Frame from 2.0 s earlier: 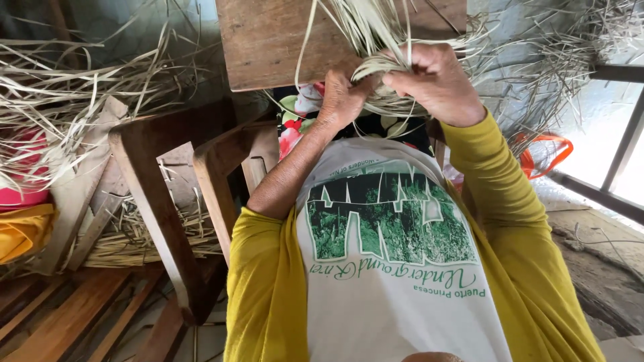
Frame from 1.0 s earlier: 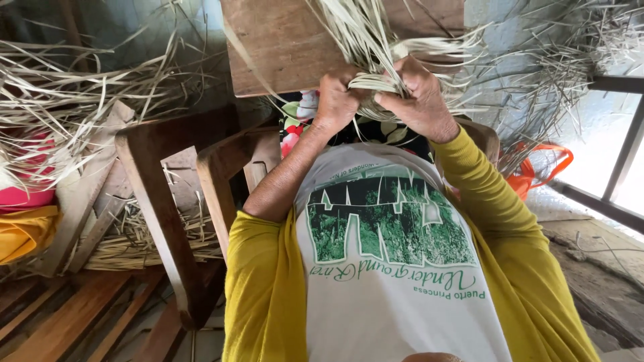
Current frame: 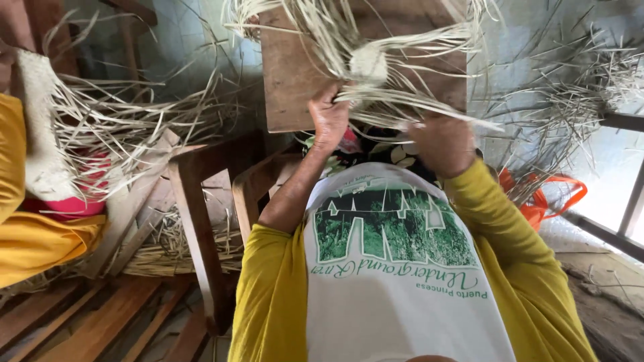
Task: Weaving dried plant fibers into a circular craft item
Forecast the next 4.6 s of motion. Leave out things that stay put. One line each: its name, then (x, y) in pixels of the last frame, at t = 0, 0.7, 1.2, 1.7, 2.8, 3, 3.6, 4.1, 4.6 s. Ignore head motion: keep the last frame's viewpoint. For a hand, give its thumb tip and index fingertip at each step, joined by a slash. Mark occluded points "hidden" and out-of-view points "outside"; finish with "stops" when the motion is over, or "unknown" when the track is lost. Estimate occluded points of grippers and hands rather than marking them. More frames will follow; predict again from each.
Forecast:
circular woven piece with long dried fiber strands: (368, 68) (362, 70) (375, 82) (383, 73) (383, 95) (386, 95) (390, 89) (390, 89) (394, 99)
left hand: (352, 87)/(352, 82) (343, 75)/(347, 78) unknown
right hand: (411, 118)/(426, 129) (371, 117)/(371, 118) (379, 118)/(386, 124) (385, 114)/(388, 112) (384, 136)/(373, 132) (381, 130)/(375, 131) (386, 130)/(389, 126) (377, 101)/(373, 95) (314, 175)/(318, 177)

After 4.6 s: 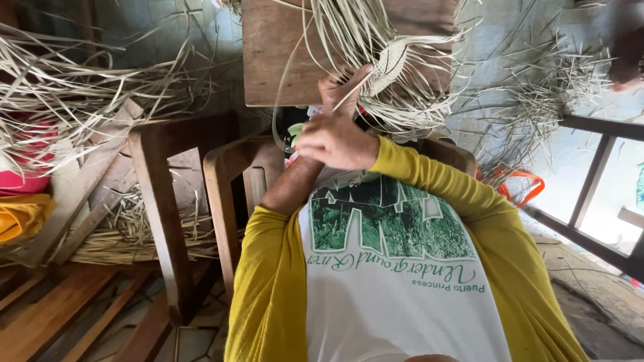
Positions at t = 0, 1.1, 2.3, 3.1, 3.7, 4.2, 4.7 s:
left hand: (371, 73)/(362, 67) (353, 81)/(329, 84) (353, 85)/(354, 93) (348, 87)/(345, 97) (356, 85)/(348, 97) stops
right hand: (300, 141)/(303, 144) (366, 94)/(382, 110) (349, 125)/(356, 94) (381, 99)/(412, 36) (347, 78)/(348, 75) (346, 73)/(350, 73) (356, 87)/(355, 84)

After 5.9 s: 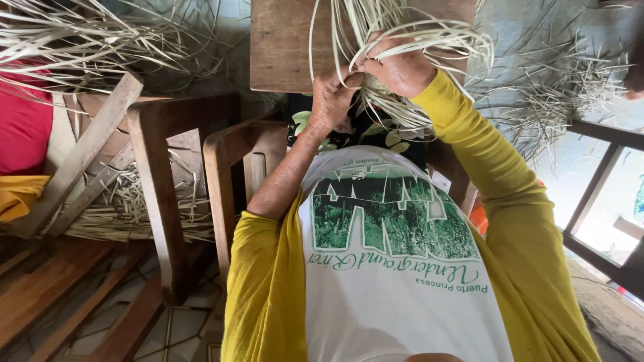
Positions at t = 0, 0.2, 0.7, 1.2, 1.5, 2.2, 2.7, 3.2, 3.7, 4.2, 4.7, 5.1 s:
circular woven piece with long dried fiber strands: (386, 62) (386, 62) (387, 67) (387, 66) (388, 66) (386, 70) (384, 71) (382, 70) (383, 73) stops
left hand: (360, 74)/(360, 86) (363, 75)/(366, 73) (368, 79)/(367, 76) (369, 78)/(369, 83) (366, 79)/(362, 76) (369, 76)/(367, 82) (372, 74)/(371, 79) (371, 81)/(369, 85) (370, 77)/(370, 84) (374, 89)/(373, 86) (370, 79)/(359, 92) (370, 79)/(359, 89)
right hand: (356, 67)/(363, 65) (359, 66)/(365, 64) (371, 60)/(385, 48) (364, 62)/(368, 62) (368, 71)/(367, 75) (375, 78)/(374, 67) (369, 79)/(374, 76) (361, 61)/(367, 55) (372, 80)/(377, 77) (364, 61)/(375, 57) (364, 72)/(366, 67) (377, 71)/(377, 74)

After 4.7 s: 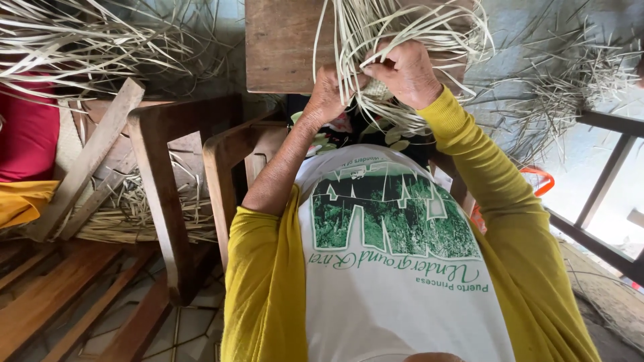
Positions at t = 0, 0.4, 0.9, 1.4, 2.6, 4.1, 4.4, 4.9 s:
left hand: (367, 77)/(356, 90) (366, 77)/(356, 88) (372, 79)/(373, 74) (362, 83)/(347, 85) (360, 76)/(363, 79) (364, 77)/(366, 79) (362, 76)/(358, 86) (366, 82)/(364, 87)
right hand: (361, 70)/(362, 65) (373, 69)/(373, 71) (373, 59)/(373, 58) (362, 62)/(370, 59) (369, 82)/(369, 64) (365, 65)/(381, 73) (369, 58)/(374, 65) (369, 57)/(370, 62)

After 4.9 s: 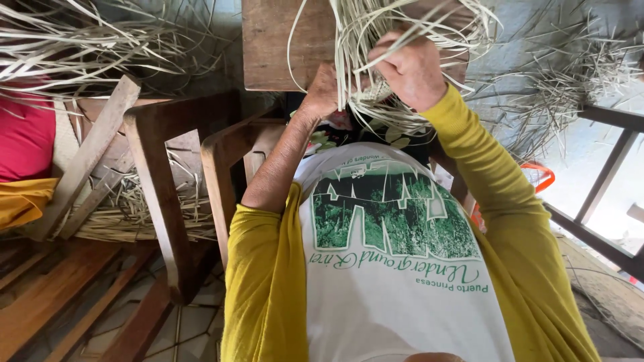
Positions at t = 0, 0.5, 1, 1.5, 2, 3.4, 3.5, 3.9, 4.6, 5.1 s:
circular woven piece with long dried fiber strands: (378, 74) (379, 74) (381, 70) (380, 69) (384, 60) (369, 60) (369, 63) (370, 62) (382, 55) (378, 52)
left hand: (365, 80)/(364, 85) (364, 74)/(367, 88) (376, 74)/(361, 88) (379, 75)/(357, 87) (371, 69)/(369, 76) (290, 26)/(289, 18) (258, 17)/(260, 8) outside (365, 65)/(353, 56) (364, 61)/(343, 43)
right hand: (368, 55)/(369, 60) (370, 69)/(367, 67) (373, 60)/(368, 63) (366, 68)/(370, 69) (342, 106)/(353, 80) (362, 104)/(377, 107) (365, 104)/(378, 108) (370, 104)/(386, 116) (366, 104)/(379, 110) (365, 50)/(361, 57)

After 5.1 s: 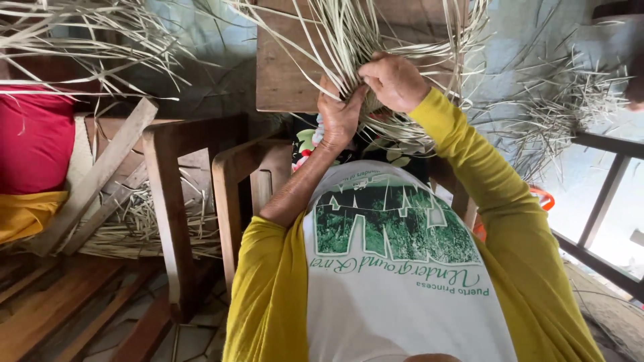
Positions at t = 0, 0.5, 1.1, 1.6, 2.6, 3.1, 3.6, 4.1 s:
circular woven piece with long dried fiber strands: (378, 76) (381, 74) (385, 57) (400, 49) (383, 73) (384, 74) (377, 84) (375, 75)
left hand: (365, 83)/(347, 68) (365, 85)/(361, 86) (369, 63)/(360, 58) (357, 97)/(354, 98) (343, 93)/(342, 99) (348, 92)/(349, 92) (345, 92)/(344, 95) (351, 92)/(345, 103)
right hand: (366, 75)/(363, 81) (346, 90)/(347, 85) (369, 81)/(377, 83) (367, 80)/(376, 85) (361, 101)/(366, 110) (356, 110)/(365, 105) (610, 64)/(598, 85) (341, 88)/(347, 85)

